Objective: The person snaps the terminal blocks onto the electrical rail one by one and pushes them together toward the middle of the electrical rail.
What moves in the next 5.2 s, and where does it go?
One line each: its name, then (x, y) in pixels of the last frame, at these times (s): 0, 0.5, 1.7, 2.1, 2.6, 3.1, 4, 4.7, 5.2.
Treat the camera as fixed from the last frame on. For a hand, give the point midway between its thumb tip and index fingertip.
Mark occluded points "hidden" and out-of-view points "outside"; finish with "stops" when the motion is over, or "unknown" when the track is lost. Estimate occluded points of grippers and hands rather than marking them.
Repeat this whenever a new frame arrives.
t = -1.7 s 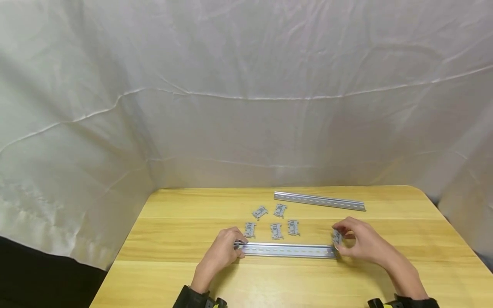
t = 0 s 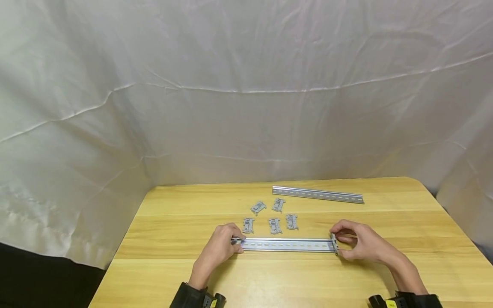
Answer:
gray terminal block: (334, 243) (334, 243) (324, 243) (319, 243) (310, 243) (302, 243) (285, 242) (277, 242) (275, 242)
right hand: (334, 243) (335, 244) (326, 245) (323, 245) (312, 245) (304, 243) (286, 243) (277, 242) (275, 242)

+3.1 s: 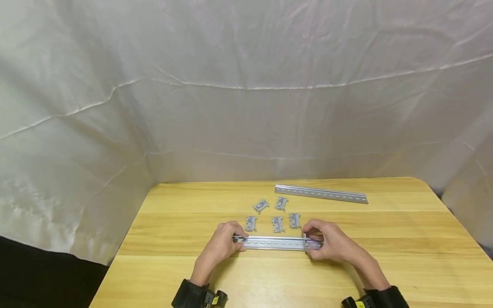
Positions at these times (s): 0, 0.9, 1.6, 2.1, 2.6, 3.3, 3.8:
gray terminal block: (305, 242) (288, 241) (280, 241) stops
right hand: (307, 243) (289, 242) (280, 241) (278, 241) (277, 240) (284, 226) (275, 223)

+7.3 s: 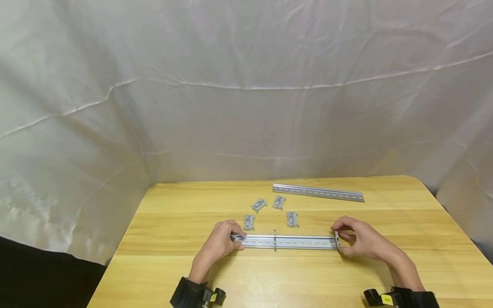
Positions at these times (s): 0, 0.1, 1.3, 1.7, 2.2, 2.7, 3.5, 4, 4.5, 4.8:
gray terminal block: (337, 240) (337, 240) (329, 240) (320, 240) (313, 240) (305, 240) (291, 240) (285, 239) (282, 239) (280, 239)
right hand: (338, 241) (338, 241) (329, 242) (321, 242) (314, 241) (306, 240) (292, 240) (286, 239) (283, 240) (281, 240)

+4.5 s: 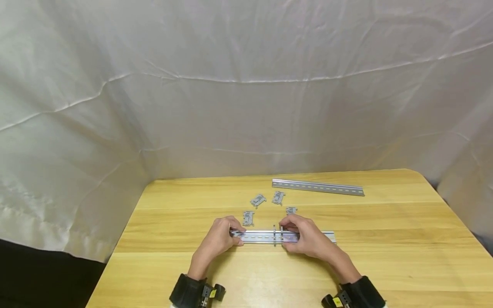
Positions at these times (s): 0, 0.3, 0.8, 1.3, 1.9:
right hand: (282, 236) (281, 236) (279, 236) (280, 233) (288, 213)

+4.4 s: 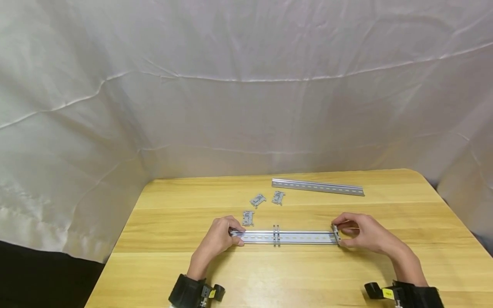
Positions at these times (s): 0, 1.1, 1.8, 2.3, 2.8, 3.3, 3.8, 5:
gray terminal block: (337, 234) (326, 235) (309, 236) (298, 235) (292, 235) (284, 235) (280, 235) (278, 235)
right hand: (337, 235) (327, 235) (309, 235) (299, 235) (293, 235) (286, 235) (281, 235) (318, 234)

